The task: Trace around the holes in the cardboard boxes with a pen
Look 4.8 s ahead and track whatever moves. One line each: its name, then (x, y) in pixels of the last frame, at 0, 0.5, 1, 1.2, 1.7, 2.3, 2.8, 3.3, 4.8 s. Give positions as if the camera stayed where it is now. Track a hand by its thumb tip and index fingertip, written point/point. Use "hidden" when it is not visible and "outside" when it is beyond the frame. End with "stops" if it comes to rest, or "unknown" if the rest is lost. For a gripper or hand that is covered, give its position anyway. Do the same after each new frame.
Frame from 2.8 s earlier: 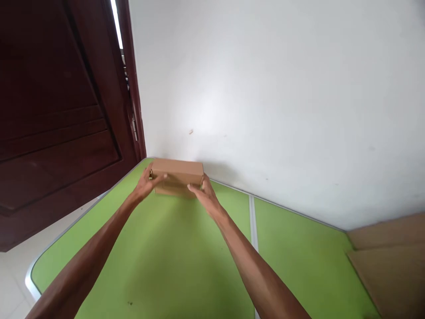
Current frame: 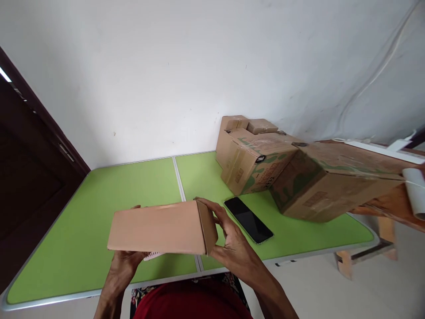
plain cardboard box with white label: (163, 229) (197, 234) (194, 227) (187, 199) (170, 211) (194, 211) (180, 212) (167, 222) (174, 216)
left hand: (153, 240)/(143, 223) (160, 241)/(149, 215) (169, 244)/(140, 206) (170, 244)/(149, 204) (150, 212)/(144, 196) (172, 215)/(158, 194) (165, 216)/(144, 193) (162, 220)/(146, 213) (160, 218)/(149, 206)
right hand: (193, 242)/(195, 200) (243, 229)/(216, 204) (224, 217)/(222, 220) (207, 222)/(205, 204) (242, 252)/(214, 208) (187, 207)/(217, 185) (171, 213)/(205, 193) (176, 215)/(203, 192) (165, 208)/(206, 174)

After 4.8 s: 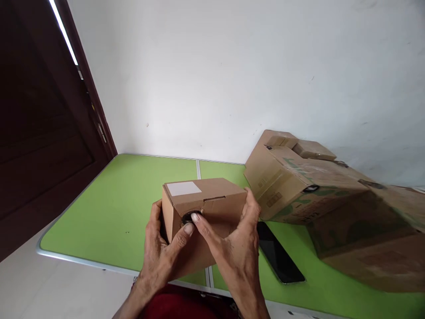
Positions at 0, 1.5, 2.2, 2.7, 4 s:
plain cardboard box with white label: (203, 222) (206, 216) (186, 216) (176, 213) (201, 225)
gray and black pen: hidden hidden (220, 218) (236, 206) (286, 248)
left hand: (190, 219)/(176, 202) (195, 211)/(177, 191) (173, 208)/(158, 194) (165, 206)/(151, 195) (187, 216)/(174, 201)
right hand: (196, 211)/(245, 187) (217, 197)/(246, 178) (226, 225)/(215, 229) (232, 210)/(231, 219) (335, 255)/(272, 222)

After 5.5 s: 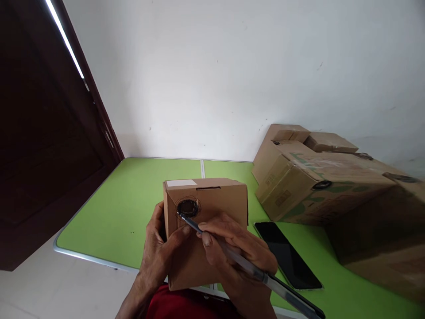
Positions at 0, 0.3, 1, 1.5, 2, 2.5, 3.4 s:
plain cardboard box with white label: (205, 229) (200, 227) (205, 232) (202, 232) (198, 227) (171, 214) (179, 218)
gray and black pen: (246, 264) (255, 267) (281, 250) (258, 253) (260, 234) (228, 228) (227, 225)
black smartphone: (290, 255) (290, 255) (290, 255) (290, 255) (290, 255) (290, 255) (283, 244)
left hand: (192, 221)/(182, 203) (187, 220)/(177, 201) (191, 219)/(181, 200) (189, 219)/(180, 200) (180, 216)/(173, 201) (163, 208)/(154, 204) (170, 212)/(158, 207)
right hand: (203, 231)/(198, 232) (208, 233)/(204, 237) (225, 209)/(217, 214) (217, 212)/(211, 215) (255, 209)/(250, 204) (219, 224)/(220, 217) (273, 262)/(283, 258)

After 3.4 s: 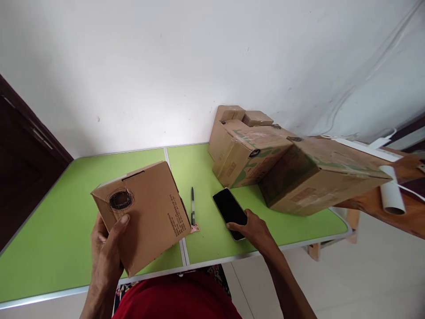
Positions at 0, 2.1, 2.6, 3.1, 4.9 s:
plain cardboard box with white label: (144, 216) hidden (139, 217) (150, 215) (269, 192)
black smartphone: (232, 213) (137, 263) (215, 224) (222, 214) (220, 221)
right hand: (230, 223)/(237, 217) (193, 230)/(148, 231) (234, 207)/(199, 212) (222, 206)/(223, 215) unknown

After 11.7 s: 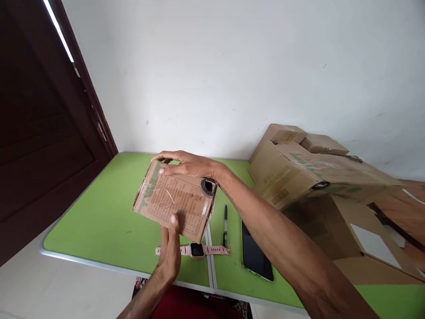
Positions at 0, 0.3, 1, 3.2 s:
taped cardboard box with green print: (176, 199) (176, 199) (189, 206) (177, 202)
right hand: (157, 175)/(152, 169) (161, 180)/(151, 169) (222, 183)/(208, 177) (217, 212)/(217, 206)

